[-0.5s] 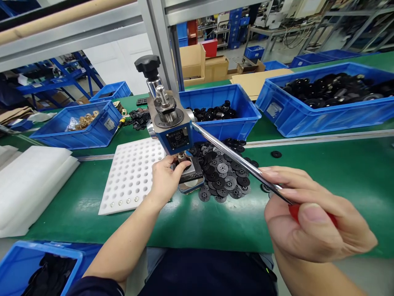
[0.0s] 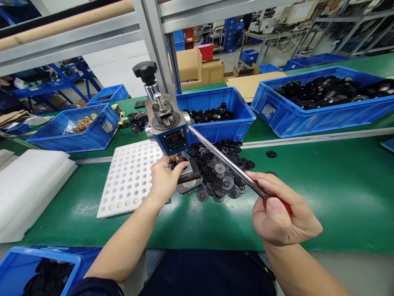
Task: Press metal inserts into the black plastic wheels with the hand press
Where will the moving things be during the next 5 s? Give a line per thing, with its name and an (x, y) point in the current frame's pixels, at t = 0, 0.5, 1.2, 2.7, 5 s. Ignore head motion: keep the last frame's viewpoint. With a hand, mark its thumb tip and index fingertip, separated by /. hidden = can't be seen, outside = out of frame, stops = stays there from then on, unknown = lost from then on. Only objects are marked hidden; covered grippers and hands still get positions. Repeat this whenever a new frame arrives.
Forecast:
steel press lever with red grip: (234, 168) (229, 168) (246, 160) (219, 93) (219, 93)
black wheel with metal insert fitted: (179, 162) (179, 162) (171, 164) (192, 219) hidden
left hand: (185, 161)/(181, 159) (186, 161)/(181, 159) (181, 163)/(173, 167) (187, 207)/(188, 228) unknown
right hand: (266, 196)/(265, 183) (255, 196)/(253, 184) (299, 203)/(292, 178) (198, 217)/(202, 221) (164, 93)/(173, 100)

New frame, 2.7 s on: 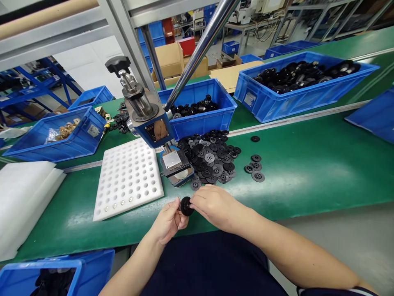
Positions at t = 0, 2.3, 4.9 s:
right hand: (191, 203)/(195, 206) (138, 86)/(148, 92) (225, 160)/(223, 158)

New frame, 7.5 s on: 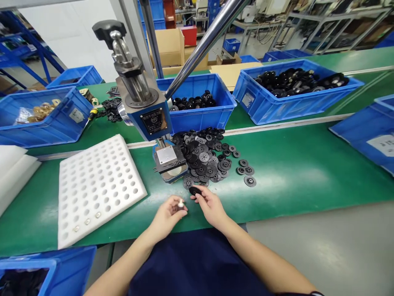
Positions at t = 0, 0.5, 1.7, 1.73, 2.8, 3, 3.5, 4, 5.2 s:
flat black plastic wheel: (195, 191) (190, 197) (179, 199) (180, 199) (179, 205) (180, 206) (178, 207) (176, 206) (168, 184)
cylindrical metal insert with white tip: (180, 206) (187, 202) (179, 200) (180, 199) hidden hidden hidden hidden (158, 183)
small black plastic wheel with hub: (241, 170) (241, 170) (236, 175) (232, 178) (181, 205) (181, 207) (179, 208) (177, 207) (170, 184)
left hand: (187, 209)/(180, 203) (192, 208)/(191, 203) (187, 204)/(187, 198) (187, 204)/(188, 198) (181, 208)/(185, 205) (181, 209)/(185, 206) (179, 209)/(185, 207) (178, 208)/(181, 204) (166, 187)/(162, 181)
right hand: (197, 194)/(192, 186) (195, 202)/(187, 192) (228, 176)/(234, 173) (225, 179)/(231, 175) (178, 212)/(179, 199) (176, 212)/(179, 200) (176, 214)/(176, 201) (174, 212)/(175, 201) (200, 193)/(194, 194)

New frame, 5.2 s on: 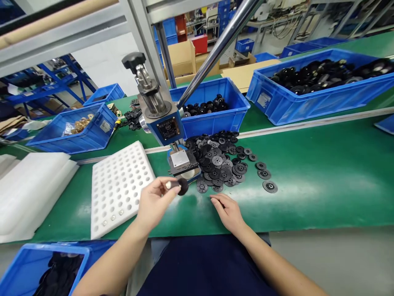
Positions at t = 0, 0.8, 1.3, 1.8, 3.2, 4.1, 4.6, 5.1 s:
steel press lever with red grip: (222, 45) (222, 45) hidden hidden (233, 151) (222, 147) (216, 148) (199, 81)
flat black plastic wheel: (182, 187) (176, 155) (177, 154) (178, 154) (178, 154) (175, 154) (176, 155) (181, 189)
cylindrical metal insert with white tip: (172, 185) (175, 151) (176, 149) (177, 148) (178, 149) hidden hidden hidden
left hand: (180, 189)/(176, 183) (182, 155)/(182, 152) (181, 153)/(182, 152) (182, 153)/(182, 153) (182, 152)/(179, 153) (184, 151)/(178, 152) (183, 150)/(177, 152) (174, 188)/(176, 185)

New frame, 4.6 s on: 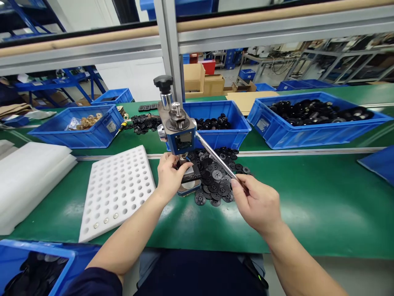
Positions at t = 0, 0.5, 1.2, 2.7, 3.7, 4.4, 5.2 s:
steel press lever with red grip: (220, 162) (244, 88) stops
flat black plastic wheel: (181, 164) (183, 197) (192, 218) (217, 205) hidden hidden hidden
small black plastic wheel with hub: hidden (184, 198) (194, 218) (218, 205) hidden hidden hidden
flat black plastic wheel: hidden hidden hidden hidden (215, 192) (220, 193) (200, 217)
cylindrical metal insert with white tip: (116, 215) (116, 215) (116, 215) (116, 215) hidden hidden (195, 225)
left hand: (188, 160)/(182, 160) (177, 195)/(178, 193) (186, 210)/(190, 219) (194, 217)/(198, 223) (128, 213)/(123, 205) (133, 195)/(136, 196) (201, 230)/(195, 225)
right hand: (235, 179)/(230, 181) (245, 205)/(242, 182) (198, 217)/(197, 217) (216, 214)/(211, 208) (211, 194)/(211, 186) (224, 196)/(225, 188) (201, 215)/(197, 210)

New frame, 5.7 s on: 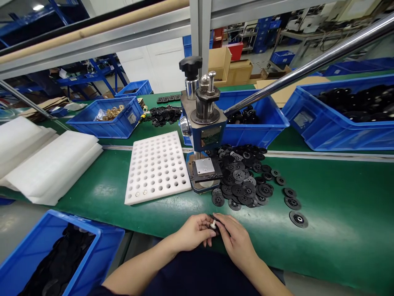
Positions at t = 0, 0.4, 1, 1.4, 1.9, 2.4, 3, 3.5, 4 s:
flat black plastic wheel: (215, 222) (217, 222) (215, 219) (211, 214) (204, 207) (202, 207) (204, 212) (205, 217) (206, 221)
cylindrical metal insert with white tip: (212, 225) (215, 226) (213, 223) (210, 218) (204, 207) (202, 207) (205, 212) (206, 216) hidden
small black plastic wheel with hub: (265, 190) (265, 190) (265, 190) (265, 190) (263, 186) (235, 213) (230, 224) (221, 219) (209, 223)
left hand: (220, 234)/(215, 228) (217, 233)/(215, 228) (213, 224)/(213, 227) (214, 223)/(211, 217) (207, 215)/(205, 210) (207, 214)/(206, 214) (209, 219)/(206, 220) (208, 221)/(208, 219) (207, 223)/(213, 222)
right hand: (221, 224)/(213, 216) (223, 224)/(215, 214) (218, 229)/(213, 213) (212, 238)/(209, 214) (258, 184)/(256, 181) (235, 216)/(235, 206) (221, 229)/(226, 215) (218, 223)/(219, 209) (205, 228)/(206, 218)

